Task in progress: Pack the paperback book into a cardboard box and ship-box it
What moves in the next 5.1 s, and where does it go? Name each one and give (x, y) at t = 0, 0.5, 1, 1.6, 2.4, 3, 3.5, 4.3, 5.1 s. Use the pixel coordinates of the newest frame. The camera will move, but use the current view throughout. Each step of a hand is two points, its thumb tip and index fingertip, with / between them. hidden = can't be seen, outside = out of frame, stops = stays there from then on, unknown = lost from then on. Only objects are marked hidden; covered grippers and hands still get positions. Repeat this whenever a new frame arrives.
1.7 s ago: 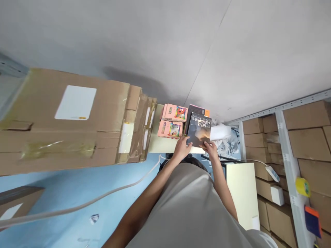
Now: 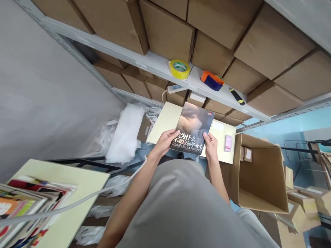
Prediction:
dark-covered paperback book: (192, 128) (196, 118) (200, 125) (202, 122) (199, 118) (202, 125) (203, 121) (190, 121) (193, 124)
left hand: (181, 131)/(180, 135) (193, 127)/(193, 127) (186, 126)/(184, 125) (198, 137)/(198, 132) (196, 128)/(194, 124) (190, 126)/(190, 126) (200, 136)/(198, 127) (181, 123)/(175, 120) (179, 127)/(175, 121)
right hand: (203, 132)/(201, 132) (200, 129)/(201, 124) (208, 131)/(205, 130) (196, 132)/(194, 132) (207, 128)/(205, 125) (207, 129)/(205, 129) (206, 127)/(203, 129) (198, 127)/(195, 127) (202, 131)/(199, 124)

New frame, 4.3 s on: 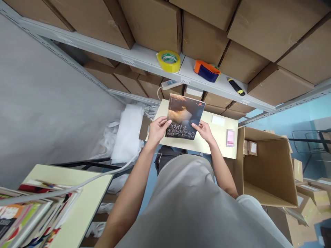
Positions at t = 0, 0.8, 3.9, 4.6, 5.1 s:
dark-covered paperback book: (184, 118) (187, 120) (173, 112) stops
white foam wrapping sheet: hidden hidden (106, 126) (112, 129) (99, 130)
left hand: (174, 120)/(170, 118) (173, 125)/(169, 118) (124, 155)/(122, 158) (127, 161)/(126, 165) (120, 156)/(122, 157)
right hand: (192, 124)/(191, 124) (197, 127)/(194, 120) (116, 138)/(119, 139) (130, 147)/(132, 147) (124, 149)/(125, 149)

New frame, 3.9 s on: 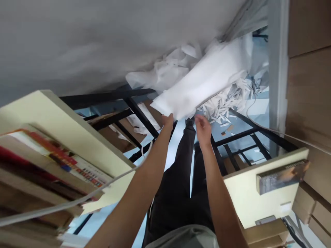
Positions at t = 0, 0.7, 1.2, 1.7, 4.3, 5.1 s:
white foam wrapping sheet: (202, 79) (197, 79) (191, 77) (187, 76) (290, 247) (288, 234)
left hand: (173, 113)/(167, 112) (167, 112)/(162, 113) (170, 112)/(168, 112) (166, 112)/(166, 115) unknown
right hand: (196, 118)/(195, 116) (187, 117)/(187, 117) (181, 115)/(181, 114) (174, 113)/(173, 108) (276, 236)/(271, 234) (268, 225)/(274, 220)

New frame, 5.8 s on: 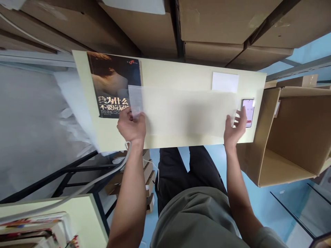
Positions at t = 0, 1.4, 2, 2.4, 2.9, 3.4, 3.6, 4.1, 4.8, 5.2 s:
dark-covered paperback book: (115, 85) (115, 85) (83, 77) (137, 94) (170, 105) (173, 107) (173, 107) (171, 108) (170, 107) (189, 99)
white foam wrapping sheet: (184, 110) (184, 106) (185, 108) (198, 106) (198, 106) (194, 102) (190, 102) (195, 105) (198, 104) (209, 97)
left hand: (142, 115)/(135, 109) (130, 109)/(101, 96) (74, 100)/(70, 106) (120, 113)/(123, 122) (162, 118)/(158, 121) (140, 118)/(136, 120) (140, 117)/(136, 116) (166, 113)/(167, 109) (167, 116)/(153, 110) (187, 117)/(185, 109)
right hand: (228, 117)/(242, 105) (163, 119)/(161, 103) (138, 119)/(133, 112) (160, 107)/(164, 104) (181, 109)/(186, 107) (185, 110)/(189, 110) (185, 110)/(189, 110) (184, 109)/(187, 109) (184, 109)/(188, 99) (191, 101)/(189, 94)

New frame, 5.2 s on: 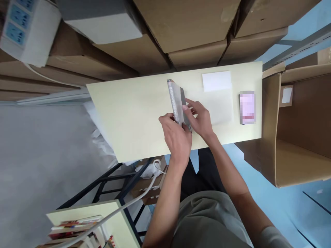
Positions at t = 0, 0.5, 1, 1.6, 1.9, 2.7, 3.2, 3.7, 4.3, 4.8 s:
dark-covered paperback book: (178, 105) (202, 106) (191, 115) (140, 133) (154, 117) (138, 117) (110, 107) (107, 106) (103, 113) (103, 113)
white foam wrapping sheet: (197, 100) (204, 106) (193, 114) (139, 134) (153, 117) (136, 117) (109, 107) (107, 106) (103, 113) (103, 113)
left hand: (182, 123)/(177, 116) (212, 122)/(207, 110) (182, 119)/(178, 116) (136, 139)/(128, 135) (167, 128)/(160, 119) (126, 122)/(129, 115) (102, 112)/(101, 107) (99, 113)/(95, 107) (79, 193)/(71, 188) outside
right hand: (182, 106)/(181, 100) (212, 97)/(212, 106) (206, 107)/(203, 102) (159, 121)/(159, 117) (173, 119)/(173, 114) (151, 117)/(160, 106) (129, 110)/(131, 97) (129, 109)/(133, 97) (128, 148)/(137, 124) outside

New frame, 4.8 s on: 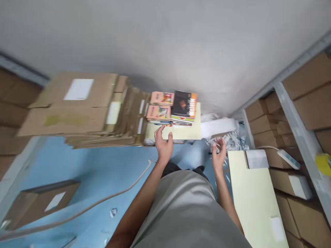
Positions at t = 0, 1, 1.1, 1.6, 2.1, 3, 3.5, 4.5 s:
brown cardboard box with white labels: (116, 105) (76, 100) (71, 101) outside (55, 112) (212, 189) (285, 228) (283, 218)
flattened taped cardboard box: (72, 103) (5, 97) (5, 97) outside outside hidden hidden hidden
left hand: (169, 133)/(164, 126) (77, 129)/(74, 121) (77, 129)/(77, 122) (16, 121)/(24, 121) (46, 125)/(56, 125) (207, 144)/(210, 132) (263, 189)/(260, 174) (259, 186)/(262, 174)
right hand: (214, 144)/(220, 137) (103, 126)/(107, 128) (100, 126)/(102, 128) (24, 124)/(51, 128) (104, 130)/(115, 128) (223, 237)/(221, 219) outside/(267, 245) (270, 245)/(270, 234)

